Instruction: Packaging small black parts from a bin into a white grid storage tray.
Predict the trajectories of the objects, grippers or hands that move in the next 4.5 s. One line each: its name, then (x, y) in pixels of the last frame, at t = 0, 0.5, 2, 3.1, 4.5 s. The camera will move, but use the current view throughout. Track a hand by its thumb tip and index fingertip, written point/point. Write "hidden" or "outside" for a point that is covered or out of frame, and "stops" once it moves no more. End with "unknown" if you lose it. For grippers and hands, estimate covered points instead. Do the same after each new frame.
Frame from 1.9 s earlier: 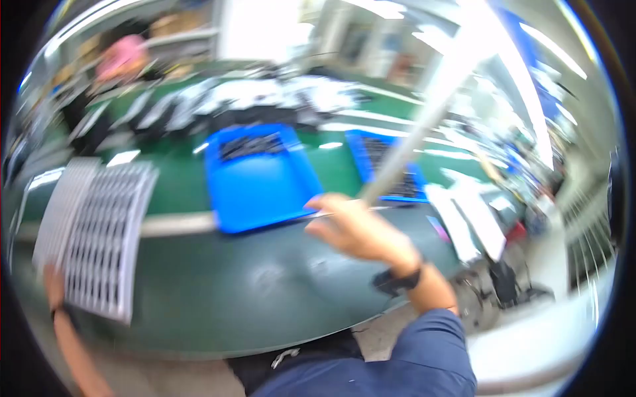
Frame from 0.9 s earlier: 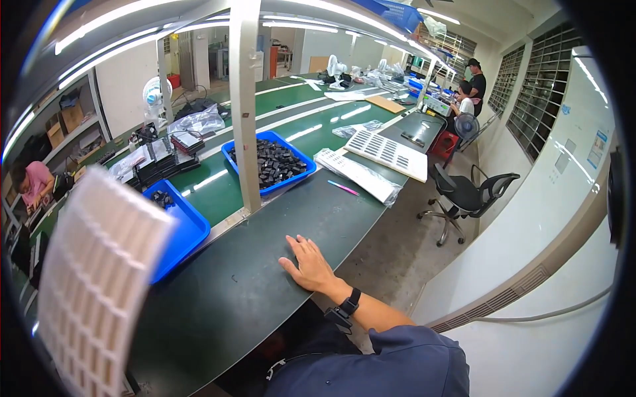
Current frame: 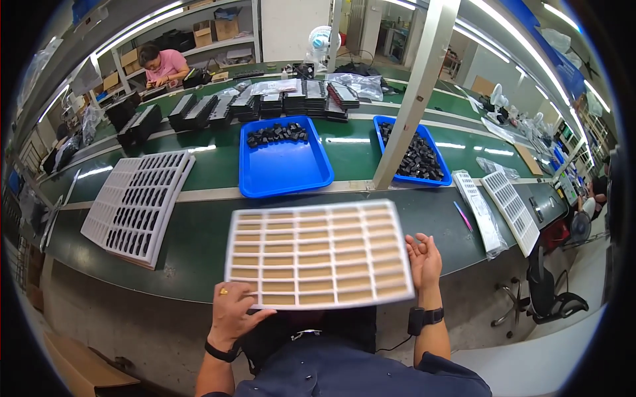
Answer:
white foam grid tray with cardboard backing: (316, 255) (294, 237) (292, 268) stops
left hand: (272, 311)/(254, 306) (255, 289)/(243, 287) (236, 276)/(235, 285) (236, 273)/(233, 280) (296, 178)/(291, 180)
right hand: (427, 236)/(415, 235) (389, 244)/(392, 237) (338, 168)/(333, 164) (331, 187)/(328, 183) (294, 161)/(299, 163)

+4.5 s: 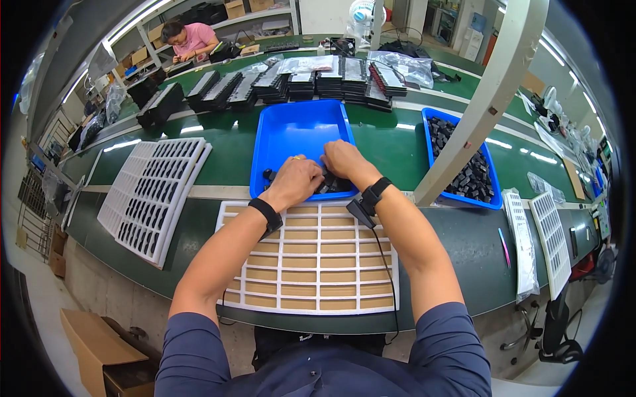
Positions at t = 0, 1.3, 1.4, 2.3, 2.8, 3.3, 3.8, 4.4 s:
left hand: (321, 181)/(316, 182) (299, 236)/(299, 237) (298, 239)/(298, 237) (299, 238)/(299, 238) (298, 243)/(297, 242) (295, 236)/(293, 237) (286, 186)/(289, 181) (283, 185)/(282, 175)
right hand: (323, 157)/(329, 159) (322, 248)/(324, 237) (320, 249)/(323, 239) (322, 243)/(325, 239) (321, 241)/(330, 238) (319, 232)/(323, 229) (312, 179)/(319, 176) (330, 208)/(329, 200)

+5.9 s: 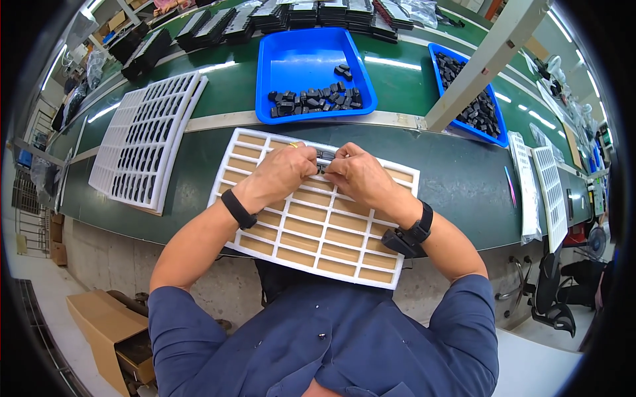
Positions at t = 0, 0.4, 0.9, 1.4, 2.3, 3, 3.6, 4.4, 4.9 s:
small black plastic part: hidden hidden (295, 107) (311, 180) (306, 180) (310, 181) (313, 183) (308, 175) (308, 175)
small black plastic part: hidden hidden hidden hidden (322, 170) (328, 183) (323, 185) stops
left hand: (307, 175)/(305, 176) (296, 117)/(295, 114) (294, 114)/(294, 107) (303, 190)/(303, 191) (300, 182)/(299, 185) (315, 174)/(313, 176) (317, 172)/(315, 171) (307, 270)/(281, 256) unknown
right hand: (330, 179)/(333, 176) (318, 106)/(325, 109) (327, 99)/(331, 100) (310, 106)/(318, 106) (330, 172)/(336, 167) (335, 188)/(337, 181) (330, 190)/(333, 185) (329, 187)/(336, 183) (327, 193)/(334, 187)

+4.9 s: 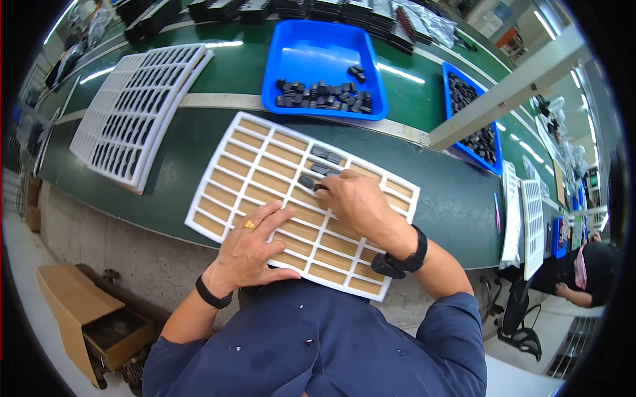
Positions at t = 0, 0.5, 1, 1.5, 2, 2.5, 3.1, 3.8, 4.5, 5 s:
small black plastic part: (320, 188) (321, 181) (325, 171) stops
small black plastic part: hidden hidden hidden hidden (295, 87) (313, 125) (311, 179) stops
small black plastic part: hidden hidden hidden hidden hidden (340, 148) (322, 184) stops
right hand: (321, 193)/(329, 188) (322, 186)/(331, 181) (331, 126)/(335, 124) (321, 104)/(327, 103) (320, 103)/(326, 103) (347, 152)/(348, 142) (329, 193)/(332, 188) stops

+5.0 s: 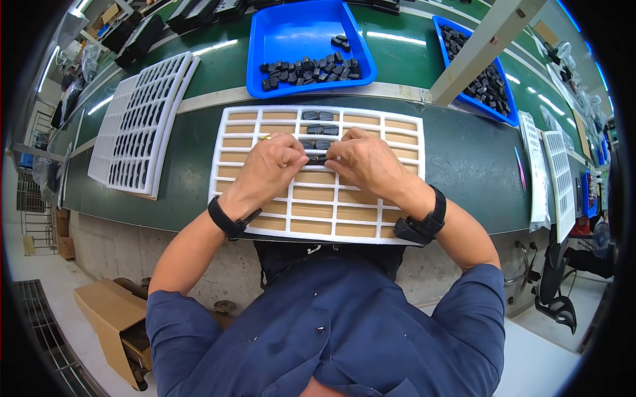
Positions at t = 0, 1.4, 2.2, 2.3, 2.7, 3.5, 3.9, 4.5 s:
small black plastic part: hidden hidden hidden hidden (307, 70) (312, 134) (316, 176) (312, 178)
small black plastic part: hidden hidden (348, 67) (352, 79) (343, 142) (321, 175) stops
left hand: (303, 161)/(299, 161) (302, 79)/(296, 74) (303, 82)/(306, 62) (305, 82)/(308, 60) (306, 81)/(305, 69) (303, 187)/(305, 186) (300, 183)/(304, 183) (299, 182)/(304, 179)
right hand: (332, 166)/(335, 159) (320, 74)/(318, 70) (344, 55)/(345, 67) (352, 70)/(353, 81) (345, 137)/(348, 140) (335, 188)/(328, 183) (332, 182)/(331, 176) (330, 179)/(330, 172)

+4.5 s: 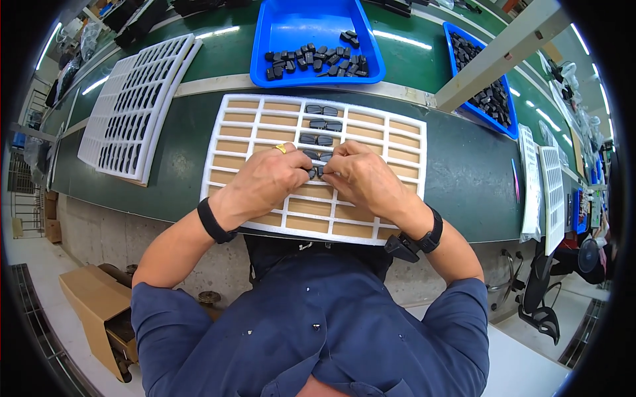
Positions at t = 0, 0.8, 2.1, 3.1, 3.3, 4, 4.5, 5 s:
small black plastic part: hidden (298, 64) (311, 189) (314, 187) (314, 184) (308, 185) stops
left hand: (297, 176)/(303, 173) (296, 72)/(302, 58) (308, 194)/(304, 197) (309, 185)/(306, 188) (308, 183)/(305, 186) (297, 65)/(290, 55) (319, 60)/(319, 50) (292, 157)/(296, 154)
right hand: (329, 174)/(329, 168) (338, 78)/(339, 71) (341, 202)/(343, 192) (335, 196)/(332, 187) (335, 197)/(334, 191) (328, 65)/(337, 63) (333, 64)/(335, 66) (355, 157)/(354, 143)

